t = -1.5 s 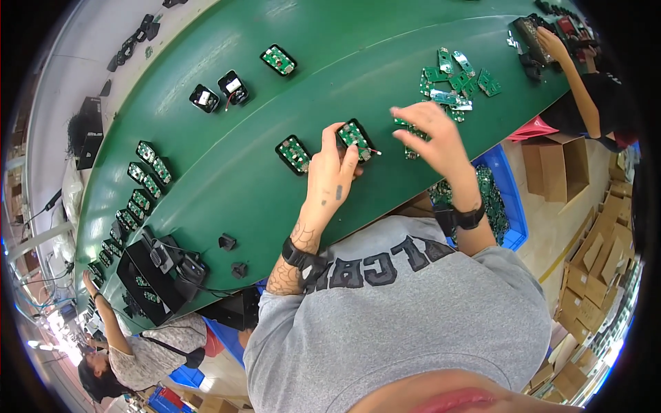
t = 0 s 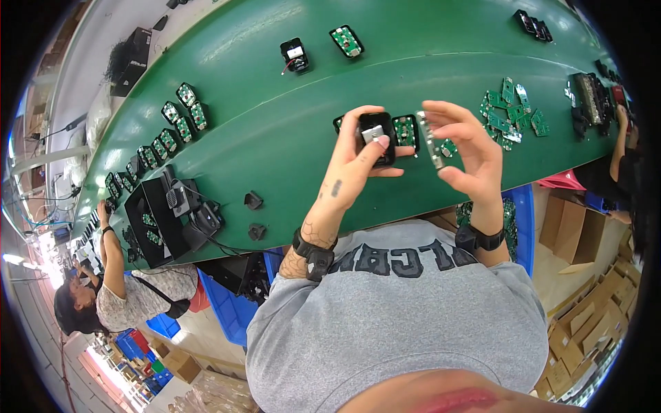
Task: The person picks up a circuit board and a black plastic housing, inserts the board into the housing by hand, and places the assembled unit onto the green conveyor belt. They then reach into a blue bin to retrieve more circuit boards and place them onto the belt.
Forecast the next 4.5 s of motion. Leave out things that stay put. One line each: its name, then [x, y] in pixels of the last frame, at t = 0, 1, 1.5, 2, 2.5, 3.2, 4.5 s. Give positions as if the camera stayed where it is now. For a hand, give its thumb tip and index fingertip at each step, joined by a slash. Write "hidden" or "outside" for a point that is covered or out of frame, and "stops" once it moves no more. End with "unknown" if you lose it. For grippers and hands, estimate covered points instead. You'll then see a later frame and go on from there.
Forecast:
black plastic housing: [376, 139] [391, 143] [394, 140] [405, 150] [404, 142] [411, 145] [419, 146]
green circuit board: [430, 139] [412, 158] [445, 99] [445, 99] [436, 119] [426, 133] [418, 146]
left hand: [383, 138]/[380, 111] [405, 153]/[400, 118] [409, 150]/[400, 119] [399, 146]/[410, 123] [397, 137]/[403, 115] [406, 139]/[408, 117] [415, 159]/[417, 109]
right hand: [439, 166]/[436, 127] [428, 179]/[415, 148] [414, 164]/[408, 135] [444, 119]/[450, 113] [447, 141]/[436, 108] [440, 159]/[427, 126] [422, 146]/[415, 116]

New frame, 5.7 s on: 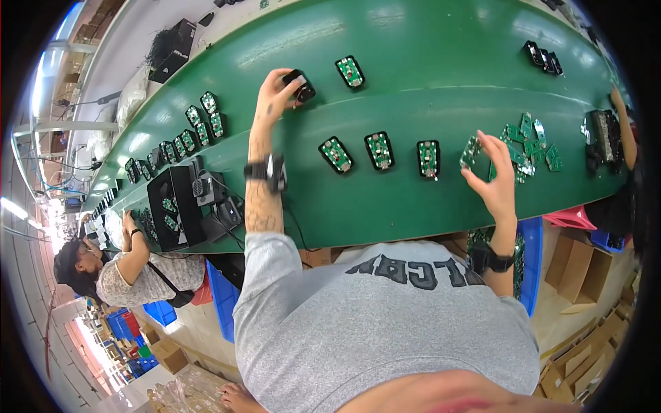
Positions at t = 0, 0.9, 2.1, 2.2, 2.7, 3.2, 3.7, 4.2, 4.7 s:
black plastic housing: [299, 87] [381, 164] [403, 168] [404, 169] [408, 173] [421, 168] [457, 127] [442, 110] [442, 110]
green circuit board: [470, 153] [415, 211] [430, 170] [423, 168] [409, 173] [421, 166] [457, 124] [442, 110] [442, 110]
black plastic housing: [534, 54] [534, 54] [534, 54] [534, 54] [534, 54] [534, 54] [534, 54] [524, 52] [548, 165]
left hand: [297, 82]/[293, 74] [389, 168]/[386, 134] [397, 175]/[399, 145] [397, 175]/[399, 145] [403, 178]/[405, 143] [419, 179]/[424, 146] [450, 137]/[456, 105] [423, 119]/[414, 83] [465, 162]/[466, 143]
right hand: [466, 170]/[476, 137] [432, 240]/[408, 181] [432, 202]/[437, 143] [427, 201]/[430, 151] [420, 201]/[408, 171] [422, 174]/[417, 148] [457, 129]/[446, 107] [515, 60]/[521, 57] [494, 161]/[502, 159]

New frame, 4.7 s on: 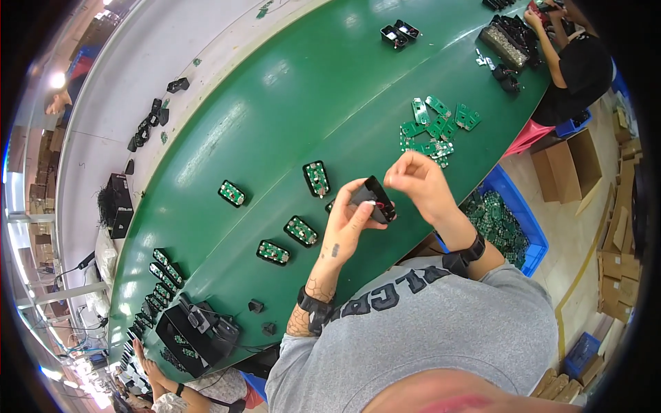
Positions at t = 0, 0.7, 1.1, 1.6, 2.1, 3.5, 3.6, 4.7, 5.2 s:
black plastic housing: [374, 200] [354, 194] [355, 195] [352, 191] [359, 187] [367, 194] [367, 195] [372, 137] [372, 137]
green circuit board: [437, 105] [437, 105] [434, 91] [436, 91] [377, 182] [365, 196] [365, 196] [372, 137] [372, 137]
black plastic housing: [393, 37] [393, 37] [393, 37] [393, 37] [393, 37] [393, 37] [393, 37] [393, 37] [353, 89]
left hand: [367, 202]/[365, 180] [331, 193]/[352, 178] [342, 198]/[354, 176] [344, 197]/[344, 163] [361, 191]/[356, 159] [362, 210]/[360, 161] [363, 211]/[360, 161] [328, 201]/[317, 176] [317, 196]/[312, 174]
right hand: [392, 182]/[399, 174] [449, 116]/[422, 95] [437, 103]/[428, 81] [436, 101]/[438, 86] [398, 206]/[388, 164] [386, 225]/[384, 195] [386, 221]/[383, 194] [367, 133]/[360, 114] [376, 102]/[345, 73]

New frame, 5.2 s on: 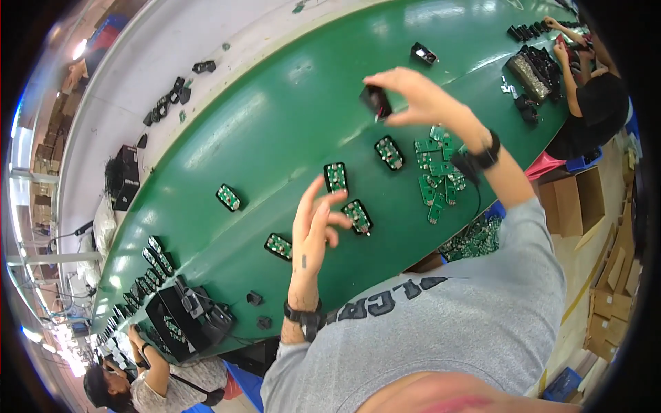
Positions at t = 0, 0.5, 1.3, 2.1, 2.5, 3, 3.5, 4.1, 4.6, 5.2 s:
black plastic housing: [376, 101] [387, 208] [365, 206] [373, 201] [365, 208] [368, 217] [370, 225] [372, 223] [373, 220] [302, 180]
green circuit board: hidden [435, 127] [448, 115] [450, 125] [388, 215] [368, 217] [370, 226] [372, 224] [373, 220] [302, 180]
black plastic housing: [423, 54] [423, 54] [423, 54] [423, 54] [423, 54] [423, 54] [423, 54] [423, 54] [415, 55] [407, 57]
left hand: [324, 202]/[322, 179] [375, 201]/[389, 181] [343, 202]/[363, 187] [357, 196]/[368, 177] [355, 203]/[356, 181] [363, 214]/[361, 183] [369, 226]/[368, 187] [373, 227]/[376, 188] [372, 228]/[376, 187] [300, 192]/[295, 165]
right hand: [396, 117]/[370, 83] [403, 206]/[402, 201] [447, 121]/[447, 100] [458, 135]/[449, 113] [397, 231]/[390, 195] [386, 232]/[371, 208] [383, 216]/[371, 173] [378, 218]/[367, 191] [377, 216]/[367, 191] [407, 68]/[415, 52]

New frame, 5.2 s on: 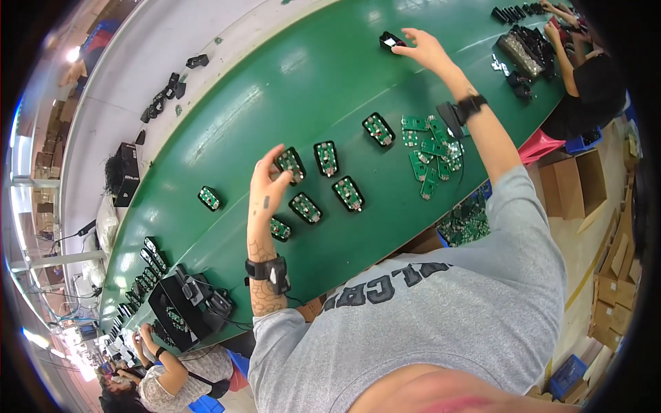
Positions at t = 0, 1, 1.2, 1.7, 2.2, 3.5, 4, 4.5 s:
black plastic housing: [378, 130] [378, 130] [378, 130] [378, 130] [394, 108] [372, 118] [366, 124] [366, 124]
black plastic housing: [290, 165] [292, 179] stops
green circuit board: [290, 165] [292, 179] stops
black plastic housing: [391, 42] [347, 180] [341, 179] [361, 197] [321, 198] [326, 206] [326, 202] [337, 190]
green circuit board: hidden hidden hidden hidden hidden hidden [417, 108] [359, 192]
left hand: [290, 177]/[284, 152] [358, 186]/[345, 163] [356, 187]/[338, 165] [369, 212]/[363, 182] [301, 196]/[315, 179] [310, 209]/[325, 184] [309, 204]/[323, 179] [328, 198]/[324, 168]
right hand: [391, 52]/[399, 37] [373, 203]/[367, 189] [371, 204]/[365, 190] [387, 189]/[392, 197] [413, 108]/[397, 94] [385, 135]/[372, 107] [421, 122]/[413, 100] [371, 218]/[359, 186]

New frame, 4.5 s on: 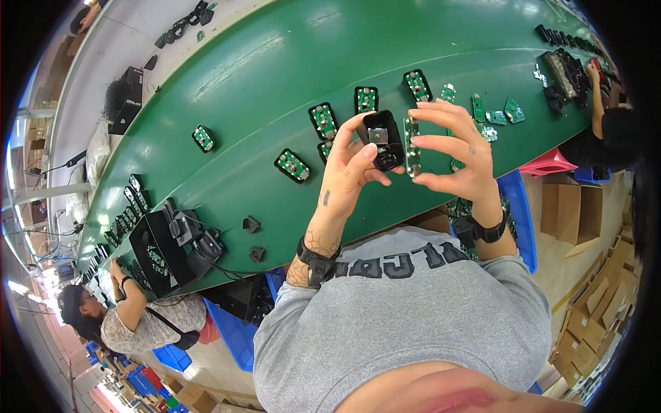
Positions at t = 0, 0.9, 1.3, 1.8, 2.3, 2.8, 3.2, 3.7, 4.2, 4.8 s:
black plastic housing: [417, 87] [417, 87] [417, 87] [417, 87] [417, 87] [417, 87] [417, 87] [417, 87] [417, 87] [403, 96]
green circuit board: [417, 87] [417, 87] [417, 87] [417, 87] [417, 87] [417, 87] [417, 87] [417, 87] [417, 87] [404, 95]
black plastic housing: [383, 140] [399, 154] [374, 143] [382, 152] [370, 149] [370, 151] [373, 157] [363, 148] [346, 118] [256, 95]
green circuit board: [412, 147] [399, 153] [374, 143] [382, 151] [377, 147] [379, 147] [376, 155] [366, 146] [346, 118] [256, 95]
left hand: [373, 146]/[370, 115] [398, 166]/[398, 123] [379, 153]/[363, 112] [397, 165]/[387, 129] [384, 164]/[370, 132] [386, 165]/[372, 134] [382, 164]/[375, 136] [377, 158]/[362, 130] [342, 126]/[337, 104] [324, 102]/[309, 85]
right hand: [415, 178]/[415, 140] [400, 150]/[393, 123] [391, 141]/[387, 111] [409, 146]/[403, 146] [396, 159]/[399, 158] [395, 160]/[396, 158] [400, 158]/[397, 145] [393, 155]/[392, 149] [374, 152]/[361, 131] [405, 115]/[401, 79]

